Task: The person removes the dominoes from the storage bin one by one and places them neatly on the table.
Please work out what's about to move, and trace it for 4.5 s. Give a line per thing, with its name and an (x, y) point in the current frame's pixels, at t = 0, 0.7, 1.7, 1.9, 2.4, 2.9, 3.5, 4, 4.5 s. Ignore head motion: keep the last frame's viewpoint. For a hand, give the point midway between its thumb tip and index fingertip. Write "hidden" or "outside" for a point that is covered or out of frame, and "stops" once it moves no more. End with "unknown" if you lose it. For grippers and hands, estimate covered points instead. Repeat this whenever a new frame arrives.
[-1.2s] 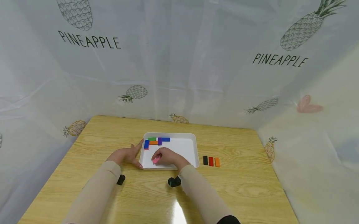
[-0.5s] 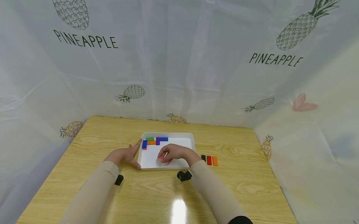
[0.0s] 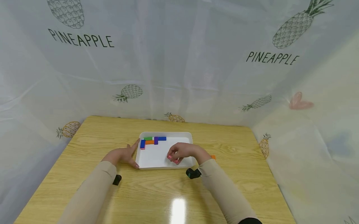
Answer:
pink domino: (173, 159) (186, 160) (209, 159) (213, 159) (218, 156) (221, 158) stops
right hand: (169, 161) (186, 163) (210, 163) (213, 162) (219, 159) stops

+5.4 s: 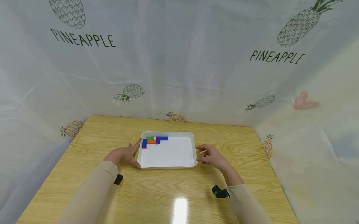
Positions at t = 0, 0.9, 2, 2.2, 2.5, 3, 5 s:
blue domino: (145, 143) (145, 143) (145, 143) (145, 143) (145, 143) (145, 143) (155, 146)
right hand: (198, 155) (167, 154) (148, 147) (147, 146) (144, 147) (144, 145) (155, 148)

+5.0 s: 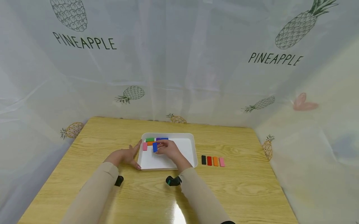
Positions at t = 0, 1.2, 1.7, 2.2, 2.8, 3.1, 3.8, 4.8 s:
blue domino: (155, 147) (175, 149) (186, 152) (200, 153) (218, 157) (222, 161) (228, 162) (227, 162)
right hand: (155, 149) (176, 151) (187, 154) (202, 156) (219, 159) (224, 162) (230, 163) (229, 165)

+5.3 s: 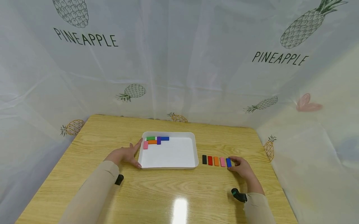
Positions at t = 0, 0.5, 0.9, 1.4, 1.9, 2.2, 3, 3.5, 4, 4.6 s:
left hand: (140, 154) (140, 155) (140, 157) (139, 162) (138, 163) (139, 165) stops
right hand: (231, 165) (230, 158) (216, 156) (194, 155) (179, 154) (172, 152) (158, 151) (154, 149) stops

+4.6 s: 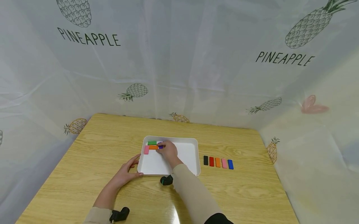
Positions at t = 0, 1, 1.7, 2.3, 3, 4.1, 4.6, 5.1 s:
orange domino: (154, 147) (158, 151) (172, 151) (185, 156) (204, 164) (209, 171) stops
right hand: (156, 150) (160, 152) (174, 152) (187, 155) (206, 163) (209, 173) stops

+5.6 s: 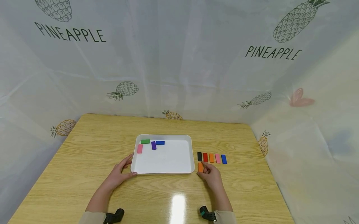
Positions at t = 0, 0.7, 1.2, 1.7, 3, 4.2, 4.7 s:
right hand: (201, 170) (201, 170) (191, 160) (169, 156) (153, 150) stops

